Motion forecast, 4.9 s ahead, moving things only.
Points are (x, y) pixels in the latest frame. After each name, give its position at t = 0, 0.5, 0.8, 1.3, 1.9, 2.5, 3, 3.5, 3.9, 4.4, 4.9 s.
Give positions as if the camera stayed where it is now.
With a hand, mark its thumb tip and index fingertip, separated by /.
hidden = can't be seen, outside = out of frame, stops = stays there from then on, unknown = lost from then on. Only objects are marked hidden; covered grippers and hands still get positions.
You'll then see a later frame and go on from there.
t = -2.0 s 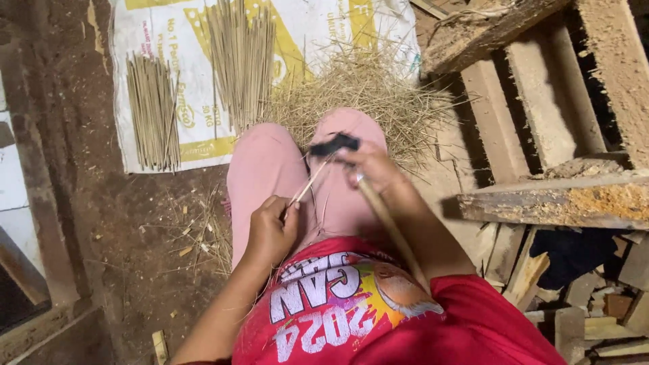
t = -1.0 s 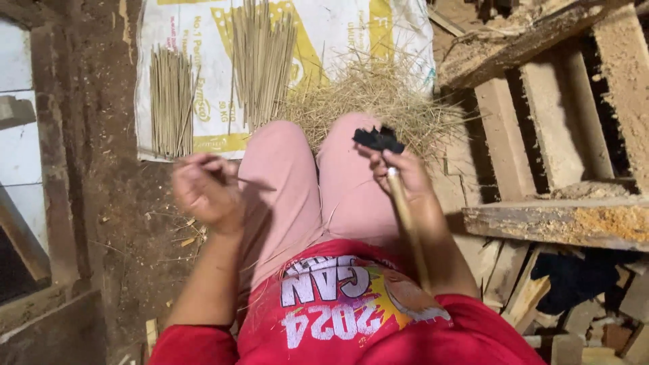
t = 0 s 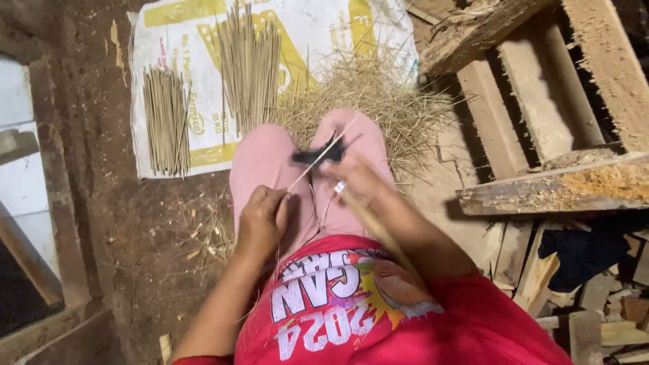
knife with long wooden handle: (369, 221) (364, 230) (397, 201) (382, 217) (373, 220) (390, 202) (379, 215) (360, 233) (357, 234) (384, 211) (386, 211)
thin bamboo stick: (292, 187) (301, 193) (297, 201) (301, 205) (298, 203) (300, 207) (298, 214) (288, 214) (287, 210) (271, 228) (293, 201)
left hand: (290, 199)/(289, 194) (293, 206)/(295, 206) (290, 213)/(292, 212) (295, 216)/(300, 211) (292, 216)/(299, 207) (293, 217)/(307, 210) (291, 220)/(307, 215) (293, 212)/(301, 207) (293, 207)/(295, 207) (290, 211)/(291, 211) (281, 221)/(281, 219)
right hand: (326, 162)/(328, 165) (316, 181)/(315, 172) (364, 127)/(363, 121) (329, 147)/(334, 142) (325, 165)/(321, 158) (349, 132)/(347, 129) (333, 158)/(332, 154) (310, 186)/(309, 187) (304, 192)/(304, 189) (344, 147)/(345, 143) (341, 147)/(346, 125)

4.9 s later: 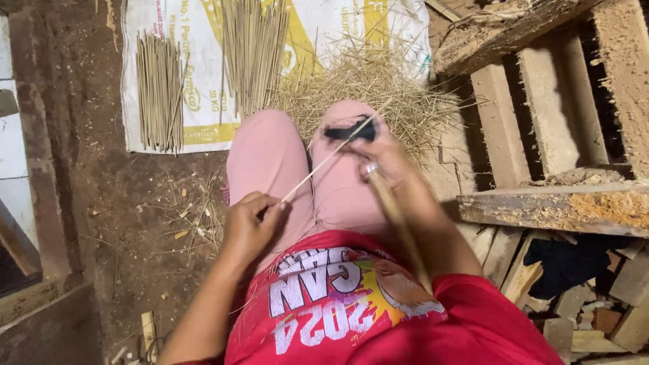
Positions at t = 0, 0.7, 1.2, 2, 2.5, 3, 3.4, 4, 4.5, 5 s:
knife with long wooden handle: (391, 209) (389, 199) (343, 157) (262, 133) (355, 160) (371, 178) (335, 213) (426, 188) (431, 193) (410, 195)
thin bamboo stick: (296, 190) (281, 196) (140, 152) (168, 96) hidden hidden hidden hidden hidden hidden
thin bamboo stick: hidden hidden hidden hidden (223, 88) (230, 110) (318, 121) (310, 157) (306, 169) (309, 175)
left hand: (282, 210)/(282, 207) (242, 238)/(249, 236) (142, 186)/(140, 184) (167, 120)/(172, 128) (221, 115)/(223, 115) (228, 140)/(231, 137) (275, 175)/(278, 173) (267, 206)/(273, 208) (263, 216)/(268, 216) (274, 212)/(277, 211)
right hand: (352, 138)/(358, 115) (355, 133)/(344, 131) (301, 87)/(300, 85) (214, 100)/(216, 99) (334, 101)/(325, 100) (363, 95)/(366, 101) (293, 169)/(294, 163) (430, 83)/(437, 89) (422, 89)/(423, 88) (384, 112)/(383, 106)

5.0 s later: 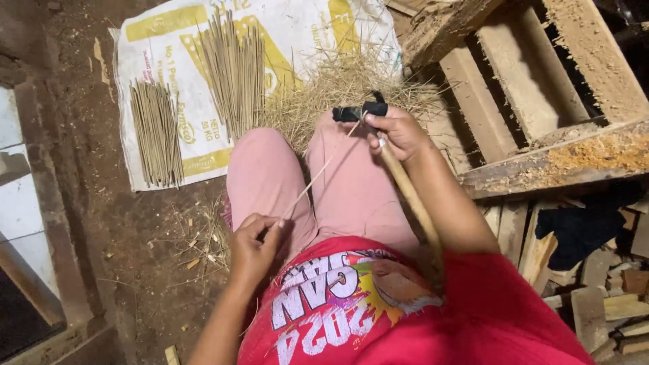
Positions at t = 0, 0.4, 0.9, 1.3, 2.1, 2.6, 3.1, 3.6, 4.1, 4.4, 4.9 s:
knife with long wooden handle: (408, 191) (372, 219) (357, 227) (369, 216) (382, 206) (393, 194) (393, 202) (361, 222) (369, 220) (395, 200) (377, 215)
thin bamboo stick: (308, 187) (304, 184) (305, 180) (303, 181) (299, 182) (295, 183) (292, 187) (282, 209) (288, 219) (192, 214) (180, 218)
left hand: (280, 227)/(283, 226) (281, 219)/(282, 219) (284, 207)/(284, 205) (286, 206)/(283, 206) (283, 203)/(281, 205) (277, 205)/(276, 208) (265, 214)/(264, 215) (287, 207)/(289, 206) (291, 217)/(296, 221) (169, 195)/(210, 218) (209, 190)/(221, 204)
right hand: (369, 117)/(367, 112) (319, 172)/(314, 167) (305, 184)/(308, 175) (318, 159)/(342, 129) (337, 141)/(338, 116) (354, 126)/(359, 126) (352, 140)/(347, 133) (307, 172)/(304, 165) (315, 171)/(315, 168) (368, 132)/(360, 125) (347, 135)/(346, 121)

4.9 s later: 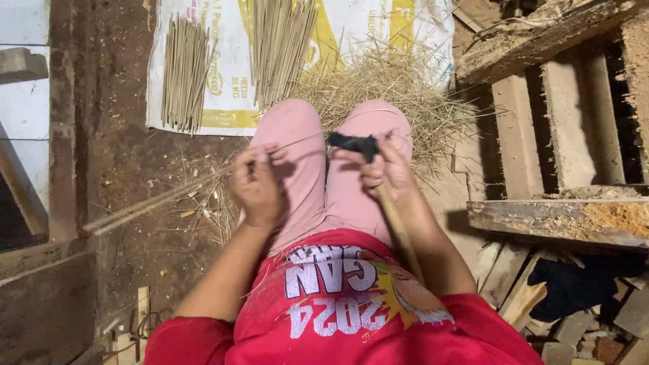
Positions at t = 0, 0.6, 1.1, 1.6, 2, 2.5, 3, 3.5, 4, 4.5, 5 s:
knife with long wooden handle: (393, 219) (400, 214) (420, 205) (387, 220) (395, 218) (377, 230) (368, 234) (376, 225) (395, 216) (407, 203) (383, 220)
thin bamboo stick: (208, 180) (312, 174) (315, 187) (316, 190) (312, 195) (312, 196) (312, 198) (307, 207) (302, 209) (287, 208) (281, 214)
left hand: (242, 158)/(250, 175) (304, 190)/(300, 186) (303, 200)/(305, 200) (308, 201)/(313, 194) (306, 202)/(311, 201) (306, 203)/(313, 201) (305, 205)/(315, 199) (299, 213)/(314, 210) (296, 210)/(312, 212) (295, 205)/(297, 204) (302, 198)/(303, 196)
right hand: (382, 133)/(383, 118) (374, 141)/(395, 116) (406, 119)/(404, 115) (349, 161)/(356, 156) (346, 144)/(350, 141) (327, 176)/(329, 170) (327, 188)/(327, 188) (328, 170)/(328, 169) (358, 150)/(356, 148) (377, 123)/(379, 118) (343, 157)/(343, 155)

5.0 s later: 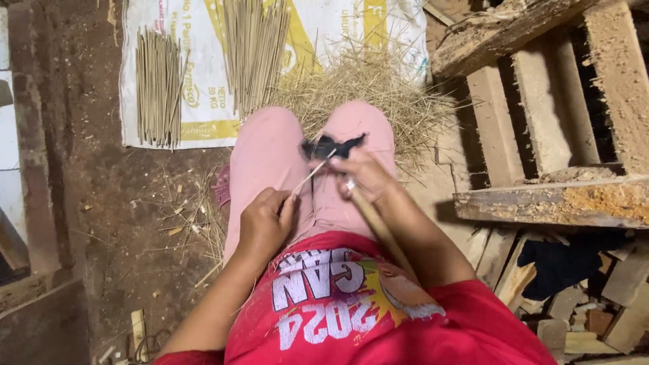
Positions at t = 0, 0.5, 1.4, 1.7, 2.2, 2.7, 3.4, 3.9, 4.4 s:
knife with long wooden handle: (373, 218) (349, 233) (431, 174) (340, 229) (385, 193) (392, 154) (263, 155) (341, 133) (382, 172)
thin bamboo stick: (270, 217) (292, 186) (270, 184) (275, 185) (270, 191) (147, 197) (161, 95) hidden hidden
left hand: (290, 199)/(291, 198) (283, 200)/(284, 199) (237, 222)/(239, 221) (266, 196)/(266, 196) (236, 229)/(236, 218) (125, 221)/(129, 211) (182, 131)/(162, 128) (199, 126)/(185, 114) (256, 125)/(256, 122)
right hand: (330, 156)/(330, 153) (301, 190)/(300, 186) (439, 81)/(438, 80) (287, 185)/(285, 180) (349, 119)/(348, 119) (377, 60)/(380, 66) (215, 107)/(218, 107) (312, 81)/(315, 80) (368, 114)/(365, 108)

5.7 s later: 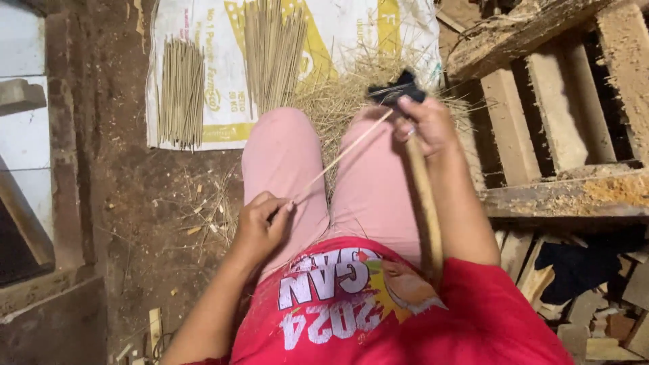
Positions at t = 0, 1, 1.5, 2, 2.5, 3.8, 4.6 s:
knife with long wooden handle: (424, 188) (423, 179) (423, 185) (413, 190) (411, 191) (366, 218) (401, 201)
thin bamboo stick: (327, 169) (330, 158) (330, 166) (334, 165) (330, 168) (293, 197) (183, 163)
left hand: (287, 209)/(292, 206) (298, 198)/(304, 200) (301, 204)/(307, 205) (308, 193)/(312, 195) (307, 191)/(309, 192) (312, 179)/(313, 175) (182, 165)/(202, 158)
right hand: (405, 98)/(408, 96) (389, 98)/(388, 96) (387, 107)/(383, 96) (369, 129)/(367, 112) (367, 125)/(374, 120) (324, 173)/(320, 167) (376, 142)/(376, 133)

